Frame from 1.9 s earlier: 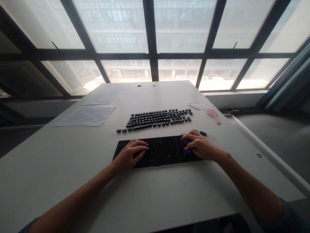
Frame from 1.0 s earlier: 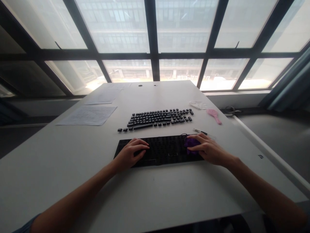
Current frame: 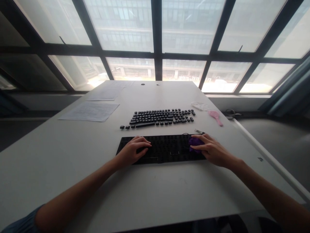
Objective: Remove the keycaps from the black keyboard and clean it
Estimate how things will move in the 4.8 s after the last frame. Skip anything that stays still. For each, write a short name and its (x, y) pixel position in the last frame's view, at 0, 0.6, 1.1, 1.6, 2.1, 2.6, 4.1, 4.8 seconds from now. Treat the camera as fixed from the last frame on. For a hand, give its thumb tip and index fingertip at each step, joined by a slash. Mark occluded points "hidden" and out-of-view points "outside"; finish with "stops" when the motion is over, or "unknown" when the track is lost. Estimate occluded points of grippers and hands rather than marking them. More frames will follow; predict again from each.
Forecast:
purple cleaning cloth: (196, 144) (195, 135) (201, 132) (205, 132) (208, 132) (202, 129) (113, 160) (118, 152)
left hand: (147, 149)/(151, 148) (146, 149)/(151, 147) (146, 149)/(151, 147) (147, 148)/(151, 147) (146, 148)/(150, 147) (124, 136)/(126, 134) (119, 140)/(124, 138) (119, 140)/(124, 138)
right hand: (201, 149)/(189, 149) (203, 137)/(194, 136) (205, 136)/(196, 135) (207, 137)/(197, 134) (211, 134)/(204, 130) (203, 132)/(199, 122) (118, 162)/(114, 160) (120, 159)/(113, 156)

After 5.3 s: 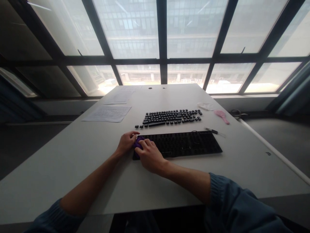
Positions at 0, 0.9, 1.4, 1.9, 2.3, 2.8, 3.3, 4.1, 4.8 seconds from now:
purple cleaning cloth: (139, 142) (140, 145) (173, 136) (205, 130) (206, 129) (200, 130) (205, 130) (139, 144) (133, 142)
right hand: (140, 154)/(138, 153) (139, 155)/(138, 155) (180, 136)/(172, 134) (203, 130)/(204, 126) (206, 130)/(204, 128) (202, 133)/(198, 130) (206, 133)/(202, 130) (146, 148)/(139, 148) (140, 146)/(135, 147)

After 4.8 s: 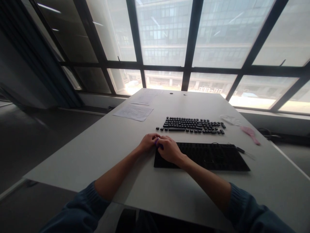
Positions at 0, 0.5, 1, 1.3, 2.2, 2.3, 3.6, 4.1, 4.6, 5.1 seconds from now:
purple cleaning cloth: (158, 142) (203, 135) (270, 147) (267, 148) (271, 156) stops
small black keycap: (157, 128) (157, 128) (157, 128) (157, 128) (157, 128) (157, 128) (158, 129) (154, 159) (156, 160) (156, 161)
left hand: (158, 138)/(161, 138) (158, 138)/(161, 138) (159, 137)/(161, 137) (159, 137)/(160, 136) (159, 137)/(161, 137) (159, 137)/(161, 137) (159, 129)/(158, 128) (154, 159)/(154, 157) (156, 162)/(157, 161) (156, 162)/(158, 161)
right hand: (161, 147)/(157, 147) (201, 139)/(195, 137) (272, 145)/(275, 138) (262, 144)/(267, 141) (232, 145)/(229, 144) (232, 145)/(229, 144) (235, 144)/(233, 145) (234, 144)/(231, 143) (197, 139)/(193, 138) (170, 136)/(167, 135)

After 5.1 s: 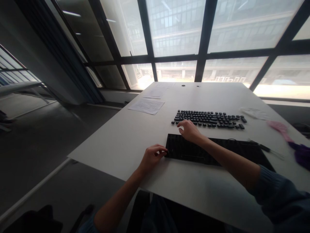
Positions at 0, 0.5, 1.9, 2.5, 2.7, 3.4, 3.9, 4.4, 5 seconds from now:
small black keycap: (173, 122) (173, 121) (171, 151) (170, 152) stops
left hand: (166, 153)/(168, 152) (166, 153)/(170, 154) (166, 153)/(169, 154) (166, 153)/(170, 154) (166, 153)/(170, 154) (167, 154)/(169, 154) (167, 154)/(170, 155) (164, 148)/(166, 144) (177, 122)/(178, 120)
right hand: (180, 129)/(177, 128) (174, 122)/(172, 121) (174, 151)/(172, 151) (172, 151)/(171, 152) (172, 152)/(171, 154) (171, 154)/(174, 157) (171, 154)/(174, 157) (175, 145)/(176, 146) (191, 122)/(190, 122)

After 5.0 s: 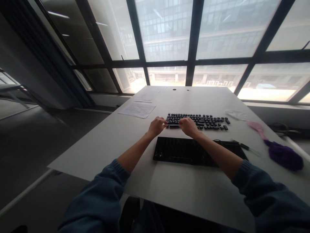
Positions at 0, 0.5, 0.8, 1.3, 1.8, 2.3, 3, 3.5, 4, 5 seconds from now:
small black keycap: (167, 126) (167, 126) (166, 125) (165, 147) (167, 152) (168, 154) (167, 155) (167, 156) hidden hidden
black space bar keycap: (176, 126) (176, 126) (176, 125) (183, 138) (184, 142) (184, 144) (185, 145) (194, 135) (183, 154) (180, 156)
left hand: (167, 126)/(168, 124) (168, 127)/(169, 126) (167, 127)/(167, 126) (166, 148)/(166, 147) (168, 154)/(168, 153) (168, 155)/(168, 155) (168, 157)/(166, 157) (168, 157)/(166, 159) (169, 153)/(171, 149) (172, 157)/(172, 156)
right hand: (180, 126)/(179, 125) (177, 126)/(176, 126) (178, 127)/(176, 126) (186, 138)/(185, 139) (187, 143)/(187, 146) (187, 145)/(186, 146) (187, 147)/(186, 147) (196, 136)/(195, 135) (186, 157)/(184, 157) (182, 158)/(179, 159)

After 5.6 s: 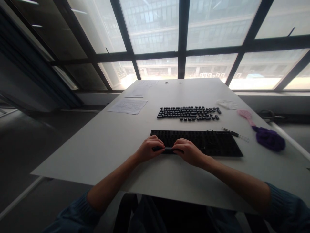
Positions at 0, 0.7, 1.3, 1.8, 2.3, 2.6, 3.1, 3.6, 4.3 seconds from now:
left hand: (164, 150)/(165, 150) (164, 148)/(164, 148) (164, 149)/(166, 148) (165, 151)/(166, 150) (163, 150)/(166, 150) (165, 151)/(163, 154) (163, 148)/(165, 148) (163, 149)/(163, 151) (163, 132)/(165, 129)
right hand: (174, 151)/(171, 152) (173, 149)/(171, 150) (173, 150)/(173, 153) (172, 150)/(175, 155) (187, 147)/(180, 150) (188, 151)/(181, 153) (191, 149)/(183, 150) (191, 150)/(183, 152) (198, 136)/(192, 135)

